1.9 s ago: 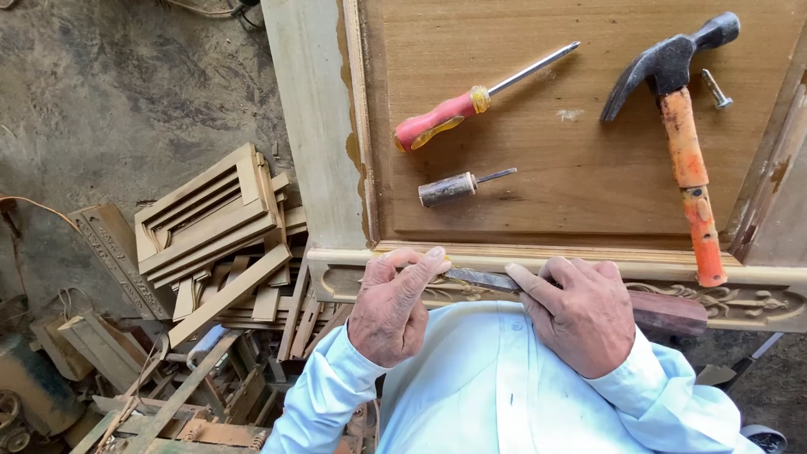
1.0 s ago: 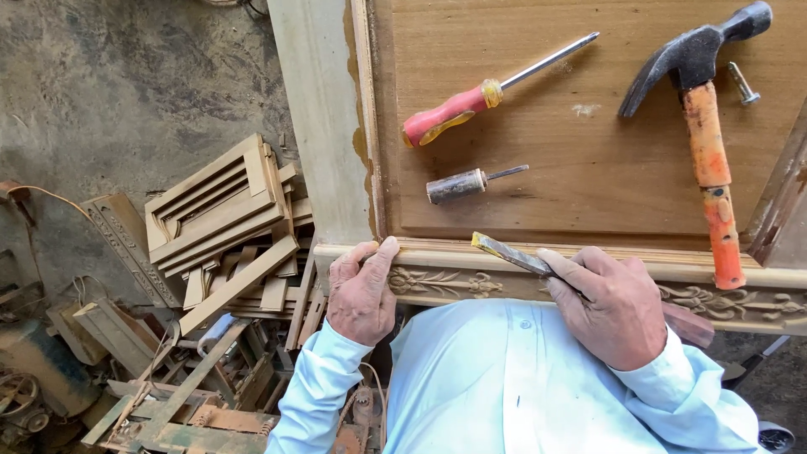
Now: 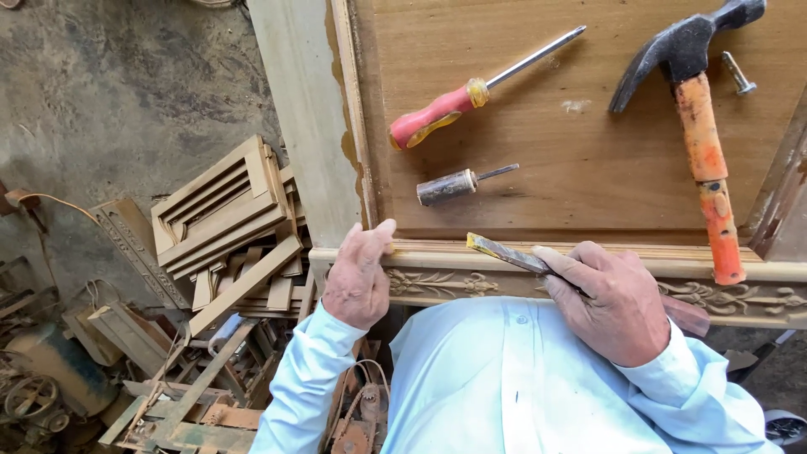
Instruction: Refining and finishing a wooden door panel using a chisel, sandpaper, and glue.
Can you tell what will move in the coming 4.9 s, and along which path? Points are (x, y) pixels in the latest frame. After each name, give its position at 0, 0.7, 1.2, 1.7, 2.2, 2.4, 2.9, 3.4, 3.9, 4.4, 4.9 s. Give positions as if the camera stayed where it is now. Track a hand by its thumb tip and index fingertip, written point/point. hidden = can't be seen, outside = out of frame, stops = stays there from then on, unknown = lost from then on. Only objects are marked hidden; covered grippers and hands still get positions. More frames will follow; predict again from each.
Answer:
wood-handled chisel: (589, 282) (583, 280) (584, 279) (581, 278) (581, 280) (581, 281) (582, 281) (586, 281) (594, 280) (566, 273) (483, 278)
left hand: (366, 265)/(388, 226) (365, 260)/(386, 215) (368, 262)/(380, 211) (364, 265)/(367, 216) (374, 262)/(372, 222) (374, 256)/(370, 220) (365, 244)/(397, 217) (351, 258)/(380, 223) (355, 264)/(375, 230) (467, 321)/(486, 305) (453, 267)/(468, 245)
right hand: (552, 273)/(536, 248) (547, 271)/(530, 246) (551, 271)/(534, 248) (551, 272)/(532, 249) (550, 273)/(532, 251) (552, 275)/(533, 251) (552, 274)/(534, 252) (556, 275)/(539, 252) (566, 274)/(545, 248) (539, 275)/(523, 247) (522, 310)/(500, 271)

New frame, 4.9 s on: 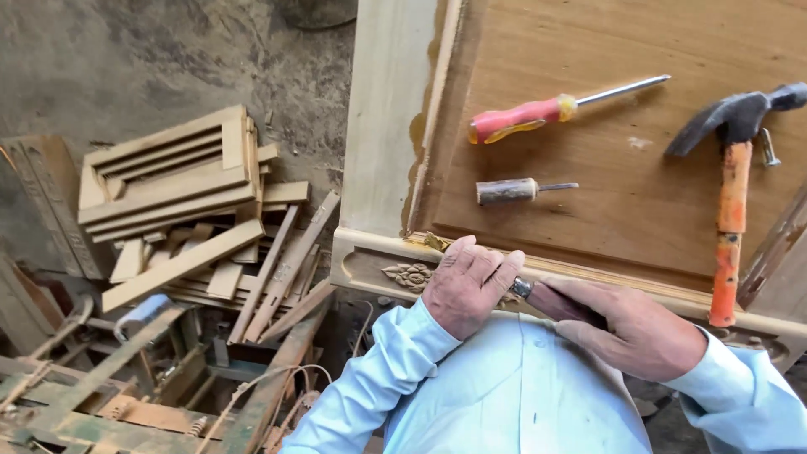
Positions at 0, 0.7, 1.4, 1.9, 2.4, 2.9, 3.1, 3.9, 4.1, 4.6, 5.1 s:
wood-handled chisel: (523, 289) (512, 282) (501, 278) (515, 280) (523, 280) (526, 286) (531, 285) (530, 283) (545, 285) (549, 293) (568, 288)
left hand: (498, 272)/(518, 253) (487, 270)/(506, 249) (473, 263)/(496, 247) (494, 268)/(511, 251) (496, 274)/(517, 253) (499, 271)/(519, 257) (508, 270)/(527, 257) (504, 273)/(519, 255) (505, 274)/(527, 272) (460, 283)/(468, 286) (436, 276)/(449, 281)
right hand: (558, 325)/(534, 285) (545, 315)/(524, 280) (533, 306)/(512, 270) (553, 311)/(527, 277) (562, 315)/(540, 275) (560, 320)/(537, 281) (569, 319)/(543, 279) (567, 317)/(542, 278) (586, 322)/(561, 284) (585, 331)/(564, 281) (611, 327)/(590, 278)

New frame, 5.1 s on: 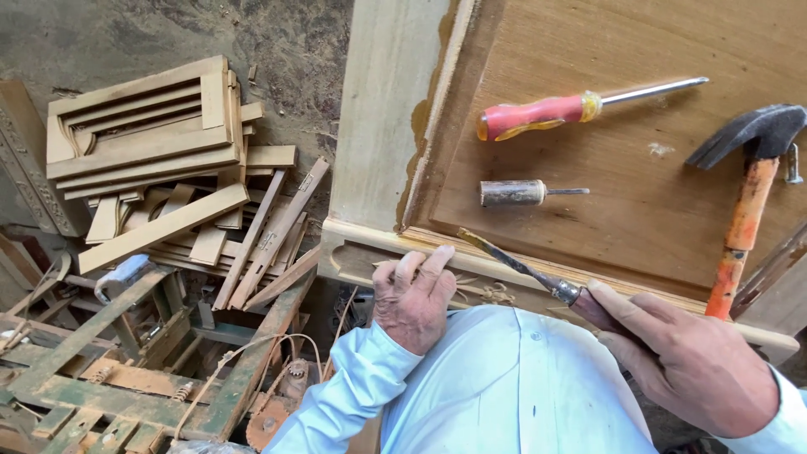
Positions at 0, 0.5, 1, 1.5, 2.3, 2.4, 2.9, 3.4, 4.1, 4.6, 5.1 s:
wood-handled chisel: (567, 293) (557, 295) (520, 281) (561, 299) (512, 280) (519, 284) (534, 296) (505, 286) (545, 303) (513, 284) (508, 284)
left hand: (432, 275)/(446, 281) (396, 266)/(428, 256) (404, 276)/(422, 274) (382, 273)/(400, 270) (368, 269)/(388, 261) (368, 269)/(386, 261) (367, 261)/(385, 252) (366, 266)/(384, 256) (364, 261)/(383, 251) (361, 261)/(378, 250) (358, 269)/(378, 254)
right hand: (608, 337)/(592, 284) (597, 338)/(577, 290) (556, 318)/(536, 274) (601, 339)/(578, 299) (549, 316)/(531, 269) (554, 321)/(538, 273) (574, 335)/(550, 288) (542, 322)/(526, 276) (580, 345)/(567, 288) (548, 318)/(532, 272) (542, 320)/(526, 273)

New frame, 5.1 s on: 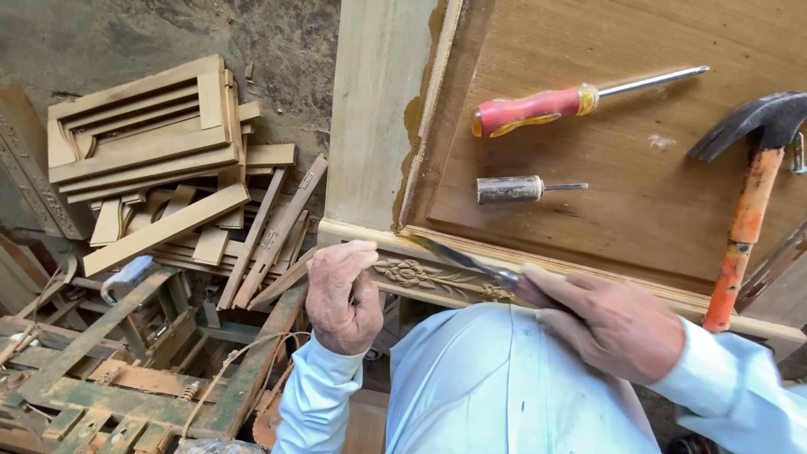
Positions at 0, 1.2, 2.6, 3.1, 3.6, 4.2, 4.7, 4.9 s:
wood-handled chisel: (508, 280) (682, 354) outside (765, 370) outside outside outside outside
left hand: (354, 269)/(373, 254) (387, 272)/(415, 254) outside (797, 408)/outside (607, 315)/(653, 308) outside outside outside
right hand: (543, 316)/(526, 268) (714, 413)/(703, 342) outside (698, 413)/(755, 376) outside outside outside outside

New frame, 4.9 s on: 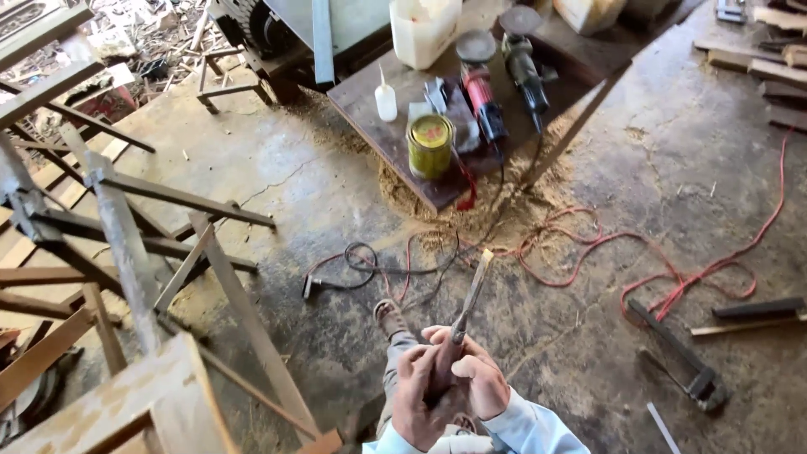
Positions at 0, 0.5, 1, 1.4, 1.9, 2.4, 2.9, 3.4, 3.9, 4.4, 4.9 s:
wood-handled chisel: (458, 332) (387, 145) (402, 116) (396, 76) (379, 83) (428, 79) (404, 71) (412, 69) (403, 22) (397, 106) (386, 83)
left hand: (456, 390)/(441, 341) (377, 185)/(370, 164) (406, 149)/(394, 134) (436, 78)/(438, 77) (420, 98)/(410, 87) (466, 91)/(449, 76) (446, 90)/(443, 82) (451, 81)/(451, 76) (424, 45)/(405, 27) (430, 107)/(417, 99) (415, 86)/(408, 81)
right hand: (458, 375)/(435, 345) (420, 234)/(412, 219) (421, 166)/(445, 124) (417, 174)/(438, 131) (421, 183)/(434, 134) (421, 175)/(439, 125) (421, 170)/(435, 123) (417, 177)/(428, 135) (423, 172)/(446, 114) (419, 173)/(430, 127) (421, 173)/(430, 125)

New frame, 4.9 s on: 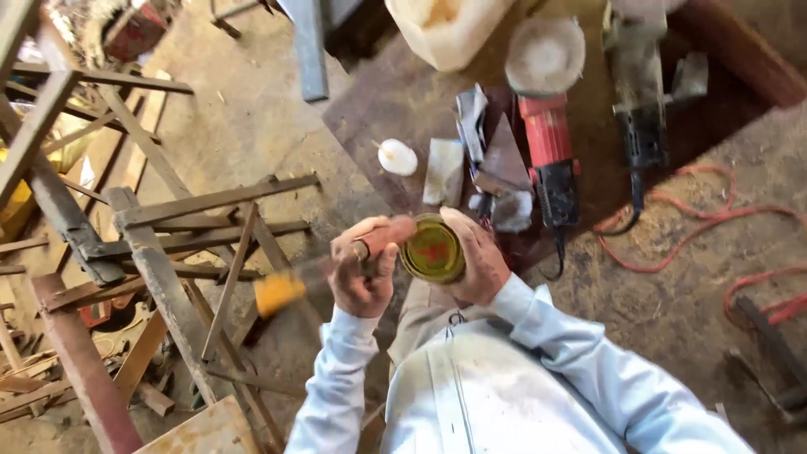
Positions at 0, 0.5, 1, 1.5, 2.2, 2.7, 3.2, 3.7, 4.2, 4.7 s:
wood-handled chisel: (338, 261) (354, 148) (401, 152) hidden hidden hidden hidden hidden hidden hidden
yellow tin can: (435, 250) (427, 215) (412, 191) (380, 252) hidden hidden hidden hidden hidden hidden
left hand: (389, 243)/(378, 233) (362, 183)/(349, 167) (377, 177)/(373, 163) (387, 281)/(349, 321) outside outside outside unknown
right hand: (427, 280)/(441, 213) (414, 248)/(453, 182) (420, 230)/(466, 175) (377, 274)/(368, 297) outside outside/(269, 453) outside outside outside outside

